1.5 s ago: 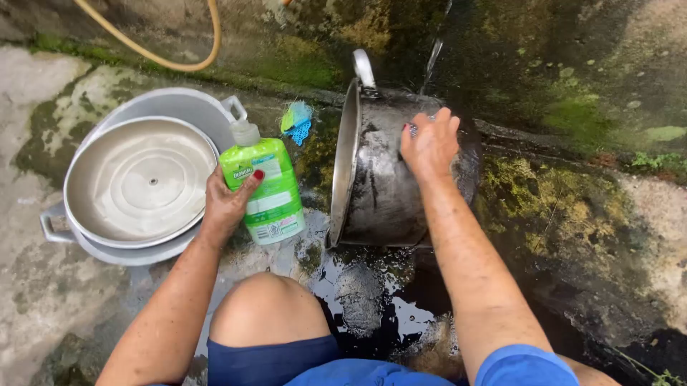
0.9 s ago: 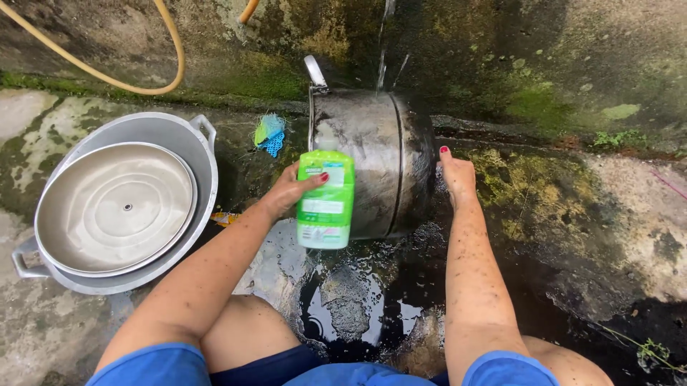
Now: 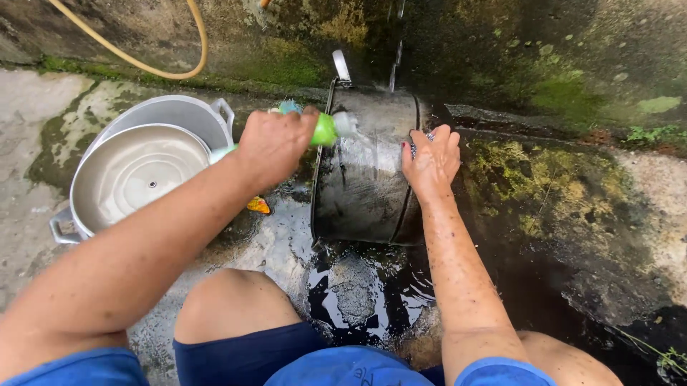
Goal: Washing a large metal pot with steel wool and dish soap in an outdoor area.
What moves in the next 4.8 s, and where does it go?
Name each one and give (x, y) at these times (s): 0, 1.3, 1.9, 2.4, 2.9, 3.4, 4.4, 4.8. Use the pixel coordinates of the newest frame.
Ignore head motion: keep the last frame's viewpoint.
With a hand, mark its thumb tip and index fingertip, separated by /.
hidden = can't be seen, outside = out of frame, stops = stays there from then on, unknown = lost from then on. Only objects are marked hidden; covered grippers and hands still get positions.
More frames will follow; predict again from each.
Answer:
green dish soap bottle: (301, 131) (221, 178) (211, 253) stops
steel wool scrubber: (421, 143) (376, 147) (386, 147) (377, 135) (369, 122) (360, 109) (371, 122) (405, 97)
left hand: (309, 148)/(308, 111) (220, 175)/(194, 158) (199, 257)/(171, 201) (322, 149)/(320, 157) (321, 157)/(318, 167) stops
right hand: (406, 146)/(414, 134) (374, 142)/(378, 131) (375, 149)/(381, 130) (373, 150)/(372, 138) (393, 84)/(399, 91) (357, 111)/(371, 99) (365, 116)/(370, 112) (391, 99)/(391, 101)

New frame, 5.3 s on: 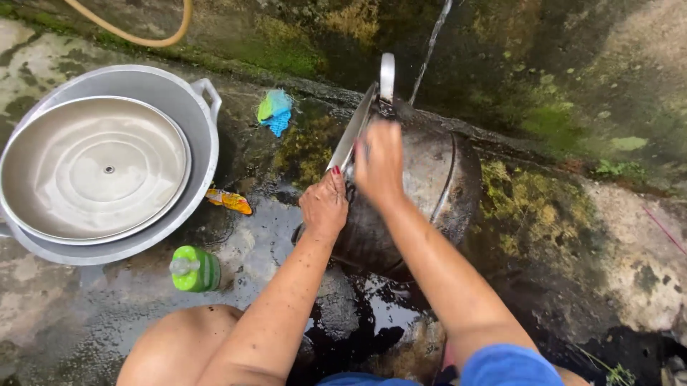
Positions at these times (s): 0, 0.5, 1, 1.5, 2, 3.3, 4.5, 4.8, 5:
large blackened metal pot: (399, 191) (399, 189) (400, 191) (400, 186) (420, 180) (419, 184) (393, 186) (397, 182) (408, 167)
steel wool scrubber: (414, 119) (396, 116) (378, 112) (371, 114) hidden (391, 130) hidden hidden hidden
left hand: (337, 171)/(337, 182) (334, 167)/(337, 179) (336, 158)/(336, 179) (333, 159)/(335, 171) (345, 176)/(344, 182) (350, 176)/(351, 185) (327, 164)/(327, 176) (320, 196)/(321, 197) (339, 171)/(343, 185)
right hand: (359, 142)/(363, 141) (356, 150)/(357, 152) (378, 110)/(381, 106) (369, 111)/(367, 112) (366, 148)/(369, 140) (381, 125)/(388, 122) (408, 126)/(404, 133) (398, 127)/(403, 124) (388, 95)/(386, 98)

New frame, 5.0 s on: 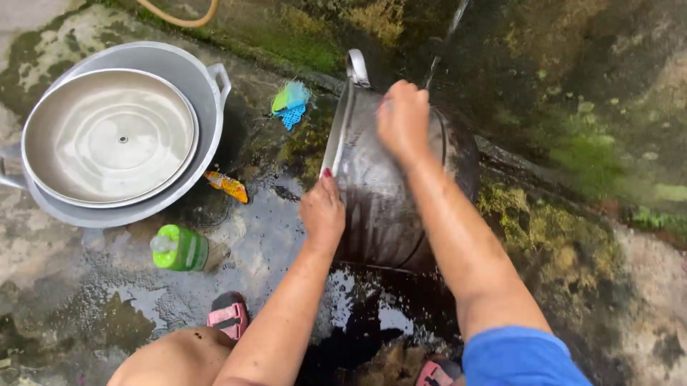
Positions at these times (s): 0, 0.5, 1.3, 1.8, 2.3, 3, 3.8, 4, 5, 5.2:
large blackened metal pot: (399, 180) (402, 184) (413, 209) (421, 210) (411, 207) (400, 212) (397, 213) (410, 220) (425, 200) (441, 199)
steel wool scrubber: hidden hidden hidden hidden (452, 100) (444, 114) (448, 111) hidden hidden hidden
left hand: (328, 175)/(334, 189) (335, 170)/(338, 190) (364, 164)/(358, 183) (359, 175)/(354, 189) (359, 177)/(352, 195) (352, 175)/(351, 190) (355, 179)/(353, 201) (355, 180)/(352, 198) (373, 229)/(376, 208) (365, 235)/(372, 204)
right hand: (386, 106)/(384, 108) (427, 113)/(429, 113) (403, 120)/(402, 120) (388, 131)/(385, 134) (436, 102)/(428, 101) (427, 111)/(427, 114) (425, 112)/(421, 117) (373, 168)/(376, 170) (450, 130)/(452, 131) (390, 197)/(394, 198)

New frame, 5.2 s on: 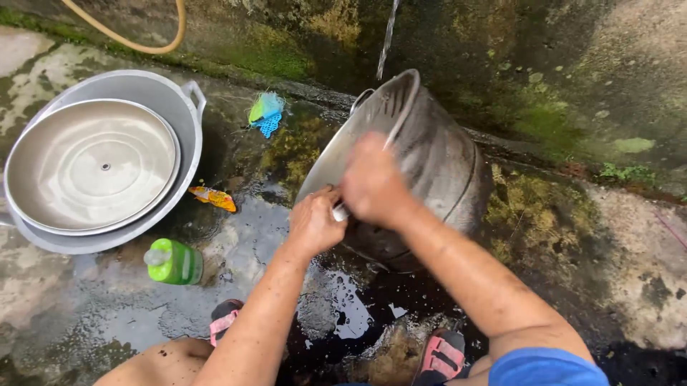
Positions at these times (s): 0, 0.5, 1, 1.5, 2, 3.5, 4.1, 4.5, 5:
large blackened metal pot: (399, 174) (399, 176) (387, 191) (385, 189) (360, 204) (357, 207) (370, 197) (366, 193) (363, 199)
steel wool scrubber: hidden hidden (389, 110) (350, 150) (369, 112) (367, 124) (322, 168) (320, 175) (355, 127)
left hand: (335, 219)/(339, 188) (328, 216)/(332, 194) (308, 210)/(316, 187) (323, 156)/(324, 166) (308, 153)/(303, 163) (305, 166)/(306, 183) (297, 145)/(309, 160) (299, 147)/(307, 157) (299, 147)/(302, 175)
right hand: (349, 177)/(353, 176) (336, 177)/(344, 180) (380, 102)/(384, 104) (343, 147)/(354, 135) (371, 115)/(370, 101) (364, 121)/(367, 114) (334, 157)/(325, 151) (327, 177)/(320, 170) (355, 132)/(358, 121)

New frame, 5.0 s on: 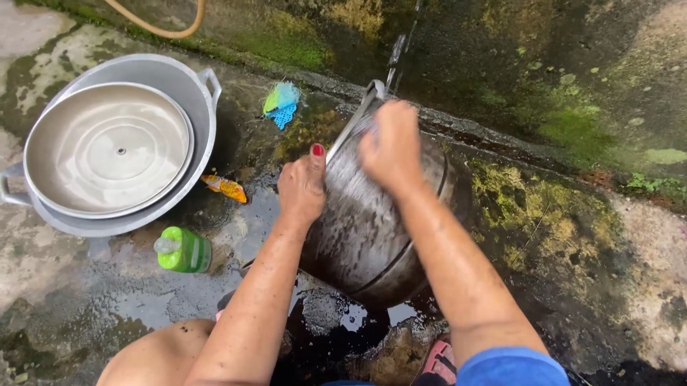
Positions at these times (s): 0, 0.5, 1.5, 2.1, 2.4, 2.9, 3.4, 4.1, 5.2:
large blackened metal pot: (378, 204) (373, 195) (368, 195) (372, 198) (366, 192) (379, 198) (370, 204) (373, 210) (391, 182)
steel wool scrubber: (375, 129) (425, 126) hidden hidden (398, 136) (402, 138) (405, 139) (406, 127) (390, 101)
left hand: (316, 147)/(317, 175) (317, 152)/(309, 170) (308, 140)/(305, 147) (313, 137)/(308, 149) (318, 141)/(313, 150) (319, 140)/(311, 154) (315, 163)/(304, 177) (324, 177)/(318, 188) (343, 205)/(347, 160)
right hand: (375, 134)/(379, 122) (415, 129)/(409, 137) (369, 181)/(363, 156) (362, 186)/(358, 162) (404, 147)/(397, 133) (377, 214)/(355, 191) (409, 146)/(402, 133) (406, 130)/(406, 130) (400, 82)/(409, 62)

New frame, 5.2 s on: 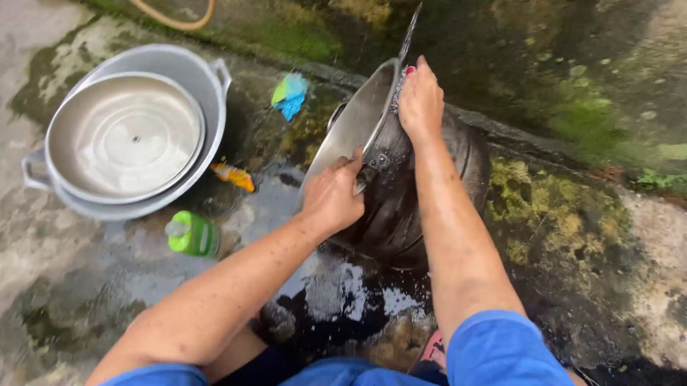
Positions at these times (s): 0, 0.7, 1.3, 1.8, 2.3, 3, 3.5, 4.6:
large blackened metal pot: (399, 172) (399, 175) (389, 170) (398, 198) (400, 189) (386, 189) (388, 187) (389, 181)
steel wool scrubber: (400, 91) (380, 102) (336, 152) (392, 132) (420, 95) (436, 149) hidden (365, 136)
left hand: (351, 194)/(357, 149) (348, 209)/(343, 159) (326, 195)/(323, 154) (340, 212)/(348, 161) (348, 220)/(354, 164) (344, 198)/(339, 149) (349, 180)/(343, 139) (342, 174)/(344, 136)
right hand: (410, 72)/(420, 52) (377, 104)/(383, 88) (328, 155)/(340, 126) (383, 129)/(390, 120) (408, 94)/(410, 91) (439, 131)/(448, 144) (420, 139)/(423, 144) (365, 122)/(373, 119)

